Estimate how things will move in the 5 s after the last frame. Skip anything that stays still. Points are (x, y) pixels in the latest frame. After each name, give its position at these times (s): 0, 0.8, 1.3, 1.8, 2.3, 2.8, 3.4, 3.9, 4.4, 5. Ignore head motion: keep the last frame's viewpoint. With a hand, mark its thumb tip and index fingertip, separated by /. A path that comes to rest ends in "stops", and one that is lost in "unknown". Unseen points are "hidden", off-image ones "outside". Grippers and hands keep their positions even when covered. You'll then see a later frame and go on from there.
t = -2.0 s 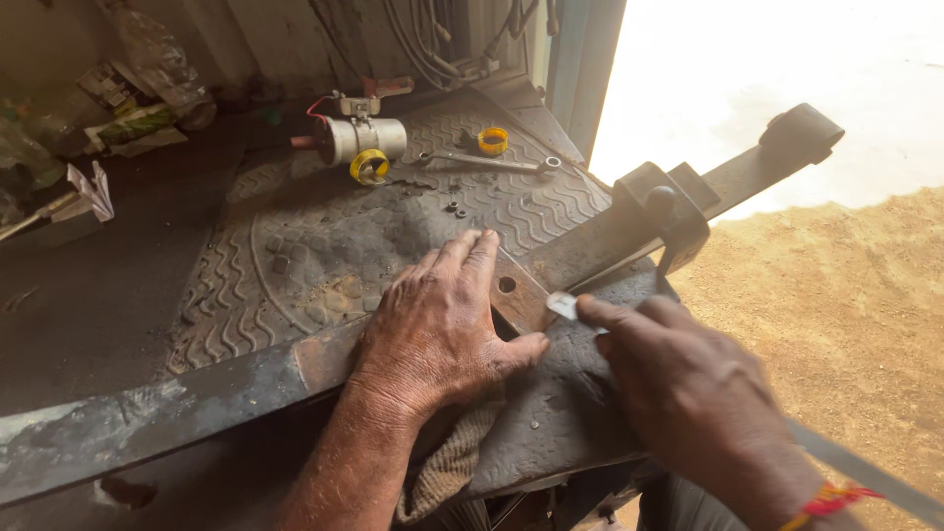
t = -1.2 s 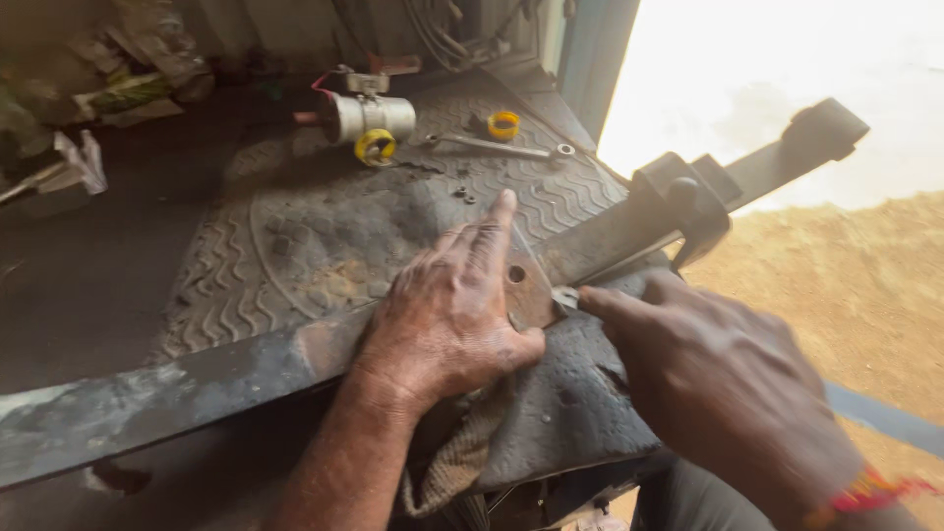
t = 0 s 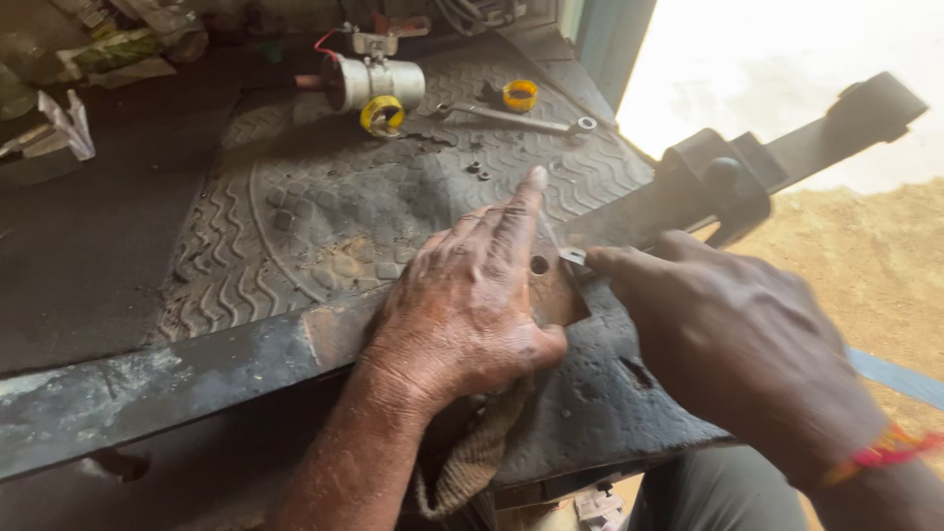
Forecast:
hacksaw blade: (767, 327) (746, 298) (791, 396) (835, 387) (799, 339) (773, 318) (771, 333) (775, 336) (775, 345) (784, 353)
rusty metal plate with hole: (540, 268) (539, 273) (548, 273) (539, 283) (533, 261) (525, 261) (532, 269) (522, 259) stops
left hand: (539, 340)/(518, 164) (533, 352)/(532, 169) (607, 346)/(505, 186) (526, 322)/(539, 209) (548, 294)/(522, 221) (543, 297)/(516, 225) (548, 299)/(525, 230) (547, 292)/(517, 218) (544, 292)/(514, 220) (541, 297)/(512, 232)
right hand: (643, 281)/(592, 255) (617, 262)/(576, 227) (646, 356)/(615, 313) (688, 335)/(655, 296) (652, 298)/(618, 262) (643, 278)/(593, 240) (628, 311)/(594, 260) (630, 303)/(592, 268) (623, 295)/(590, 262) (633, 299)/(608, 264)

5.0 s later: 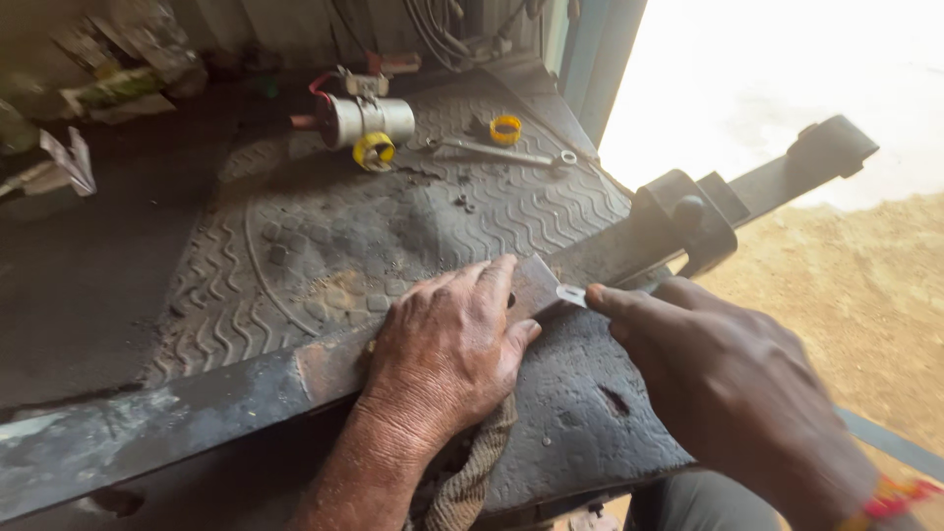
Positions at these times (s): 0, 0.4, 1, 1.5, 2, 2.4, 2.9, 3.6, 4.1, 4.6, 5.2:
hacksaw blade: (767, 386) (755, 373) (740, 355) (769, 342) (732, 367) (721, 381) (726, 376) (742, 373) (743, 378) (745, 376) (761, 366)
rusty metal plate with hole: (513, 298) (517, 303) (516, 296) (508, 289) (521, 286) (507, 303) (507, 303) hidden hidden (527, 285) (434, 274)
dirty brown rag: (472, 465) (472, 465) (472, 465) (472, 465) (472, 465) (472, 465) (444, 411) (536, 284) (558, 251) (512, 208) (438, 142)
left hand: (532, 330)/(502, 265) (536, 329)/(509, 271) (538, 329)/(511, 278) (531, 324)/(503, 280) (541, 337)/(510, 227) (503, 328)/(470, 198) (444, 458)/(426, 408) (552, 331)/(542, 256) (583, 263)/(553, 236) (569, 195)/(535, 219) (448, 153)/(423, 155)
right hand: (621, 332)/(597, 296) (610, 314)/(584, 287) (617, 309)/(584, 287) (643, 300)/(613, 281) (616, 290)/(606, 264) (619, 318)/(610, 298) (618, 322)/(614, 300) (631, 315)/(626, 292) (631, 319)/(629, 298) (639, 313)/(632, 296) (693, 295)/(691, 274)

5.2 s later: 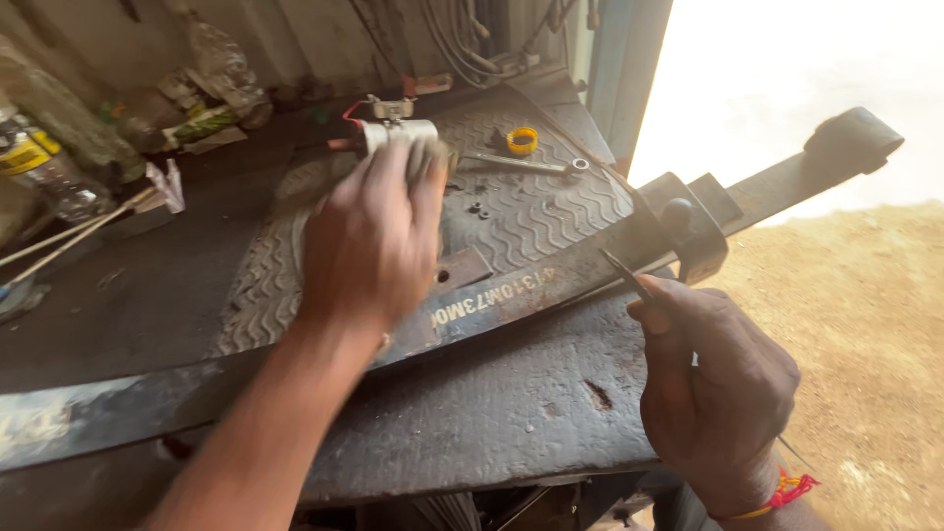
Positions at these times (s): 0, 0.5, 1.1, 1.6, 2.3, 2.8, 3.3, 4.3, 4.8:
hacksaw blade: (715, 369) (750, 396) (936, 464) (921, 500) outside outside outside hidden hidden
dirty brown rag: (425, 162) (475, 260) (596, 258) (461, 386) (938, 478) (536, 389) (641, 311) (456, 300) (743, 377)
left hand: (431, 172)/(419, 174) (553, 295)/(534, 252) (576, 264)/(599, 253) (511, 437)/(489, 376) (920, 455)/(914, 449) (557, 453)/(540, 367) (651, 366)/(629, 319) (436, 322)/(437, 288) (743, 409)/(757, 403)
right hand: (653, 299)/(649, 278) (713, 325)/(694, 314) (898, 440)/(918, 373) (930, 432)/(896, 435) outside (943, 481)/(938, 465) outside/(943, 459) (918, 468)/(927, 438) unknown

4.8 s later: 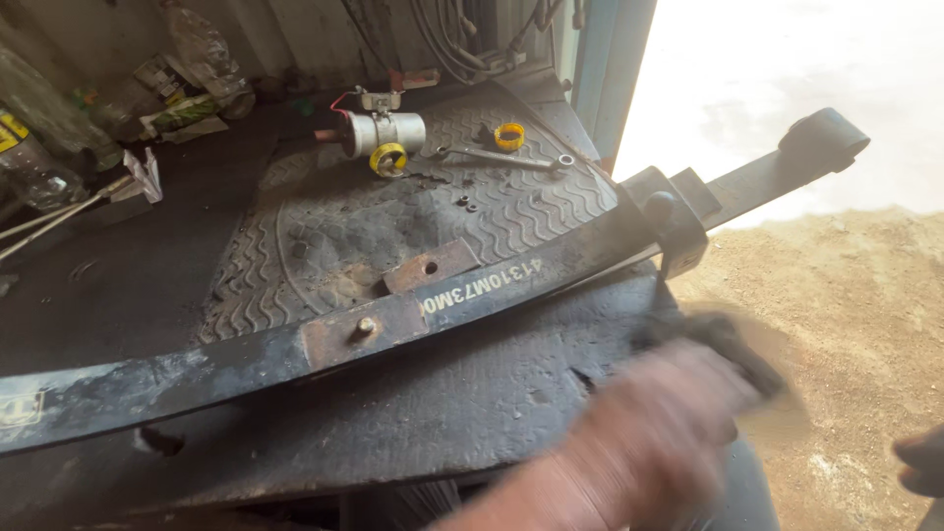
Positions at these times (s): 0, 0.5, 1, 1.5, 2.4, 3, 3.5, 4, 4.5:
hacksaw blade: hidden hidden (670, 375) (682, 378) (687, 379) (704, 350) (686, 316) (702, 372) (666, 341)
rusty metal plate with hole: (431, 268) (431, 268) (438, 255) (425, 224) (513, 313) (513, 313) (520, 306) stops
dirty brown rag: (723, 361) (361, 199) (380, 240) (393, 271) (247, 209) (342, 285) (349, 293) (342, 295) (340, 294)
left hand: (722, 392)/(736, 388) (346, 171)/(368, 173) (449, 281)/(426, 252) (448, 236)/(423, 223) (269, 169)/(268, 165) (503, 400)/(486, 250) (526, 381)/(481, 253) (522, 376)/(481, 250) (525, 383)/(482, 247)

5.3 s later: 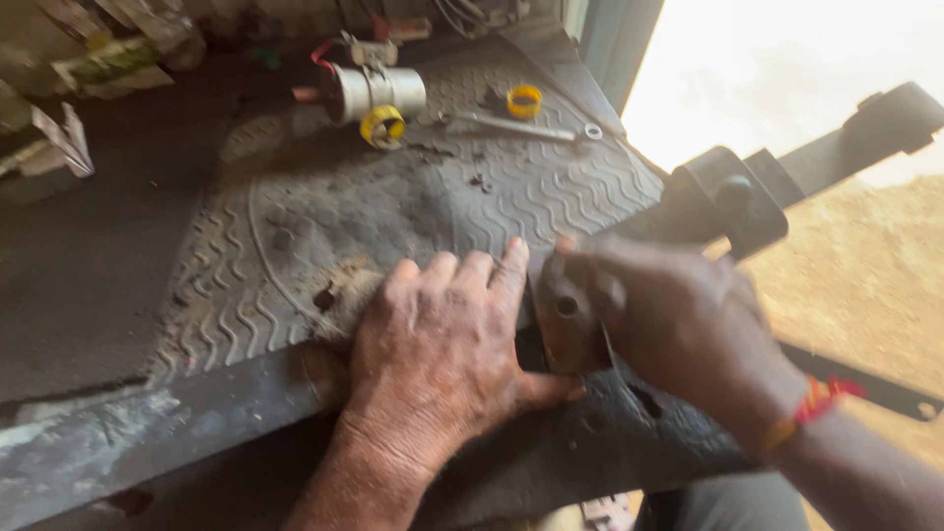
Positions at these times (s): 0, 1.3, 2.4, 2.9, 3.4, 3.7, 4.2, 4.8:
hacksaw blade: (749, 339) (762, 354) outside (853, 332) (889, 293) (889, 333) (858, 367) (763, 377)
rusty metal plate with hole: (566, 310) (572, 303) (572, 310) (570, 299) (570, 298) (566, 292) (562, 288) (557, 281)
dirty brown rag: (345, 301) (345, 296) (345, 303) (343, 301) (344, 301) (345, 301) (358, 279) (363, 283)
left hand: (582, 398)/(510, 239) (581, 397)/(517, 240) (592, 412)/(520, 243) (586, 399)/(514, 232) (587, 395)/(529, 234) (574, 391)/(523, 237) (569, 392)/(526, 217) (581, 374)/(501, 236)
right hand: (586, 269)/(565, 242) (624, 314)/(589, 279) (667, 325)/(652, 282) (762, 316)/(752, 279) (735, 379)/(728, 355) (743, 382)/(742, 356) (751, 380)/(751, 359) (659, 353)/(678, 328)

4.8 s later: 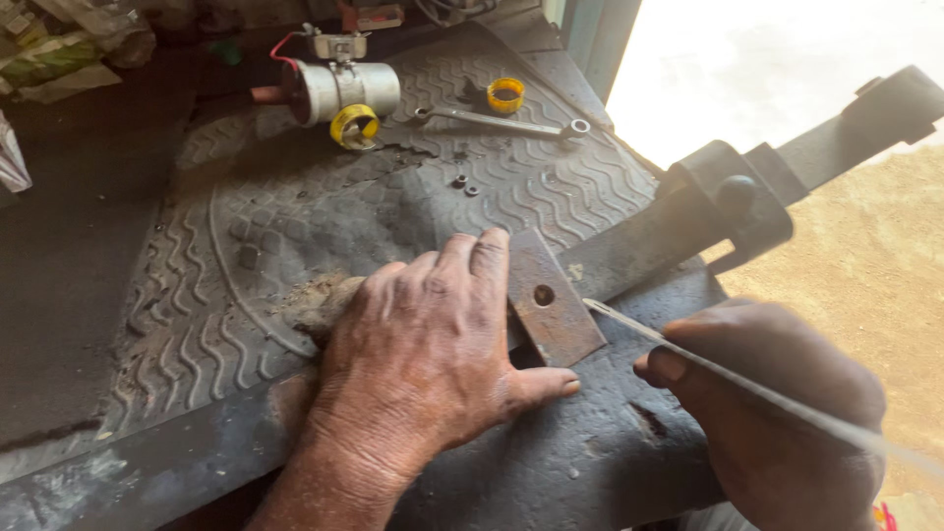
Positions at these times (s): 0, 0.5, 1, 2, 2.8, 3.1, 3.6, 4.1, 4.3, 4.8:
hacksaw blade: (767, 395) (733, 455) (839, 395) (706, 461) (697, 436) (692, 421) (696, 429) (693, 415) (690, 404) (698, 418)
left hand: (573, 396)/(483, 248) (566, 392)/(514, 219) (566, 394)/(505, 221) (568, 389)/(486, 238) (566, 382)/(481, 222) (565, 389)/(487, 228) (561, 381)/(483, 225) (559, 382)/(481, 224) (556, 383)/(481, 226) (551, 381)/(483, 225)
right hand: (656, 370)/(674, 343) (669, 426)/(670, 390) (726, 400)/(732, 399) (622, 397)/(604, 362) (607, 367)/(586, 340) (613, 351)/(590, 325) (616, 362)/(587, 328) (609, 342)/(581, 315) (599, 329)/(570, 301) (605, 335)/(581, 313)

